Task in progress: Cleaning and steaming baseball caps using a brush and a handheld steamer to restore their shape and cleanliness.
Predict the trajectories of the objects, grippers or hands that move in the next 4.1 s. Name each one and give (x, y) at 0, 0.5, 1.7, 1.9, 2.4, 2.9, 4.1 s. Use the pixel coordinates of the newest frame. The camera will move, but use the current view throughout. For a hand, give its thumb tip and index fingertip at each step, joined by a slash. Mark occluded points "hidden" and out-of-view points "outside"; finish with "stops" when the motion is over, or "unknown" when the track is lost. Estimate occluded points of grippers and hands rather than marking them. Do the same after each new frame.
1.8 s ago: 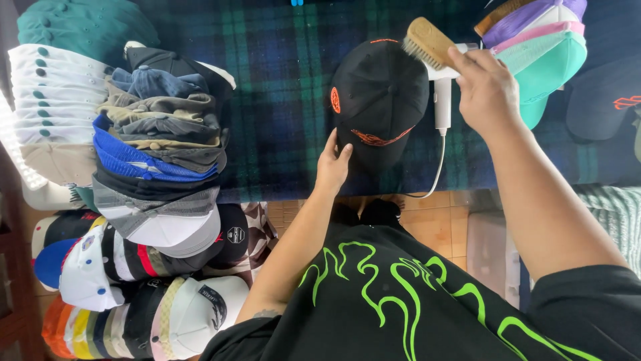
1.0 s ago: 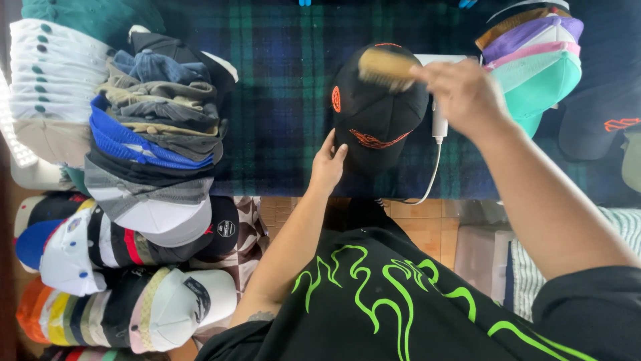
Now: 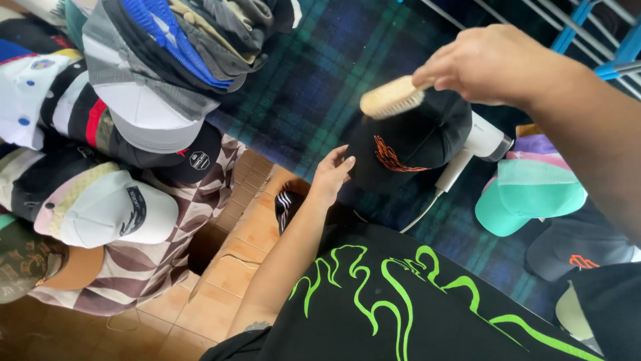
wooden brush: (395, 96) (389, 67) (349, 98) (369, 95) (434, 52) (484, 62) (475, 126)
black cap with orange embroidery: (413, 135) (411, 129) (402, 136) (404, 134) (411, 128) (410, 130) (457, 130)
left hand: (353, 157)/(351, 147) (354, 160)/(352, 149) (352, 162)/(348, 151) (351, 162)/(348, 151) (352, 163)/(345, 152) (353, 153)/(345, 142) (454, 131)/(458, 99)
right hand: (444, 75)/(422, 68) (425, 63)/(403, 61) (378, 82)/(379, 83) (396, 69)/(397, 76) (469, 40)/(458, 38) (516, 92)/(507, 79) (476, 161)/(485, 144)

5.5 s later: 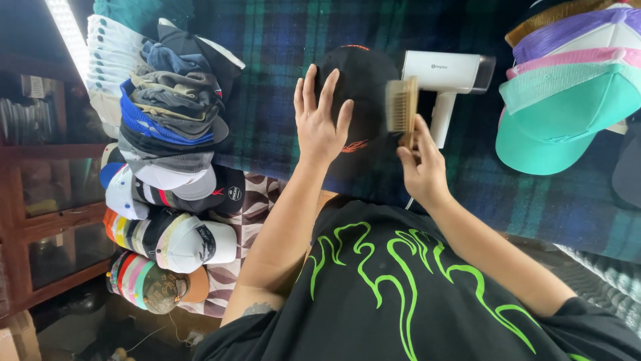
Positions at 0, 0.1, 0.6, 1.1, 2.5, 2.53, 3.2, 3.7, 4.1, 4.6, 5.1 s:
wooden brush: (404, 108) (365, 117) (375, 78) (402, 53) (413, 83) (409, 82) (412, 114) (408, 120) (406, 127) (399, 141) (369, 175)
black cap with orange embroidery: (357, 105) (356, 106) (354, 111) (354, 107) (356, 110) (354, 110) (358, 106) (357, 110) (358, 110) (356, 109) (350, 127)
left hand: (349, 102)/(336, 75) (348, 103)/(335, 75) (348, 104)/(333, 77) (349, 104)/(333, 75) (349, 105)/(314, 75) (349, 105)/(314, 75) (349, 104)/(314, 75) (348, 105)/(313, 76) (347, 104)/(314, 75) (352, 111)/(338, 75) (352, 121)/(343, 84)
right hand: (401, 150)/(412, 119) (394, 142)/(393, 120) (414, 104)/(401, 82) (437, 75)/(420, 50) (428, 124)/(430, 96) (424, 126)/(427, 97) (410, 154)/(420, 124) (405, 160)/(421, 126) (398, 166)/(416, 134) (377, 173)/(404, 148) (350, 205)/(368, 187)

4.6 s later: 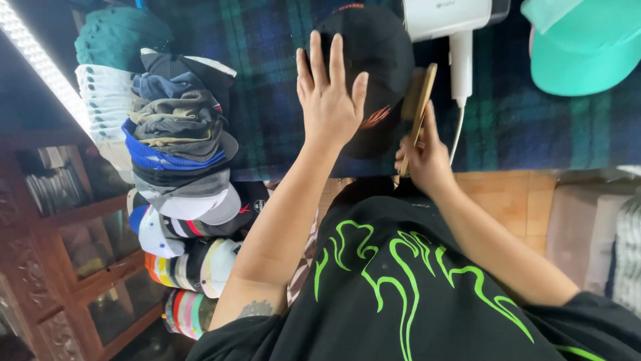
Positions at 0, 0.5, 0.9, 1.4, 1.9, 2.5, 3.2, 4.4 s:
wooden brush: (422, 97) (397, 144) (415, 100) (381, 176) (416, 100) (378, 122) (364, 101) (343, 55)
black cap with orange embroidery: (367, 72) (365, 96) (360, 99) (359, 102) (359, 102) (355, 92) (349, 94) (362, 86)
left hand: (363, 76)/(337, 40) (365, 88)/(346, 48) (363, 90)/(345, 48) (362, 92)/(345, 49) (364, 91)/(346, 50) (356, 92)/(343, 51) (325, 85)/(328, 62) (339, 148)/(340, 140)
right hand: (407, 140)/(430, 103) (384, 183)/(399, 159) (393, 142)/(414, 120) (369, 210)/(384, 190) (393, 139)/(416, 117) (374, 168)/(384, 148) (392, 147)/(385, 125) (369, 90)/(363, 82)

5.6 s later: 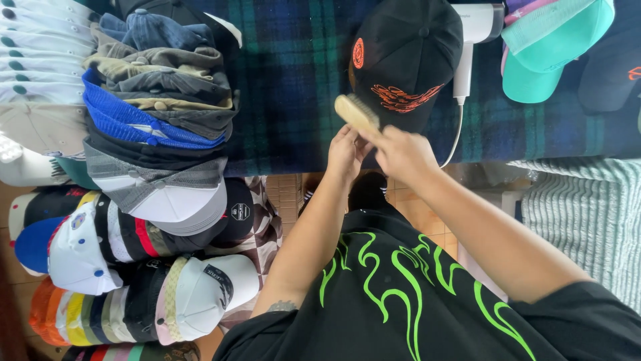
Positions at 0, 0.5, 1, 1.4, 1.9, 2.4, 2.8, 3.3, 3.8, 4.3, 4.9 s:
wooden brush: (359, 117) (364, 107) (395, 156) (354, 90) (444, 124) (412, 130) (421, 131) (429, 133) (454, 78) (461, 62) (454, 37)
black cap with orange embroidery: (404, 60) (403, 67) (403, 67) (398, 70) (397, 74) (392, 74) (394, 72) (397, 68) (393, 69) (401, 67) (400, 69)
right hand: (379, 150)/(371, 142) (390, 139)/(380, 127) (427, 179)/(413, 162) (383, 117)/(371, 105) (457, 156)/(454, 138) (424, 157)/(428, 142) (411, 166)/(433, 143) (415, 170)/(430, 147) (439, 118)/(454, 97) (454, 117)/(472, 90) (482, 86)/(478, 59)

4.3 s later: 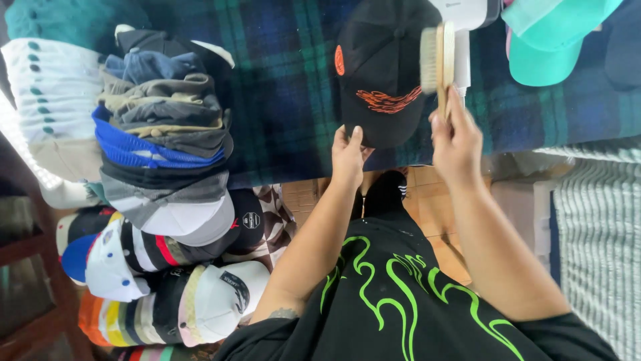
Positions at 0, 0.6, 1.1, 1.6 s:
wooden brush: (439, 60) (426, 37) (389, 41) (317, 36)
right hand: (440, 117)/(453, 88) (464, 83)/(452, 57) (442, 73)/(434, 80) (368, 8)/(341, 22)

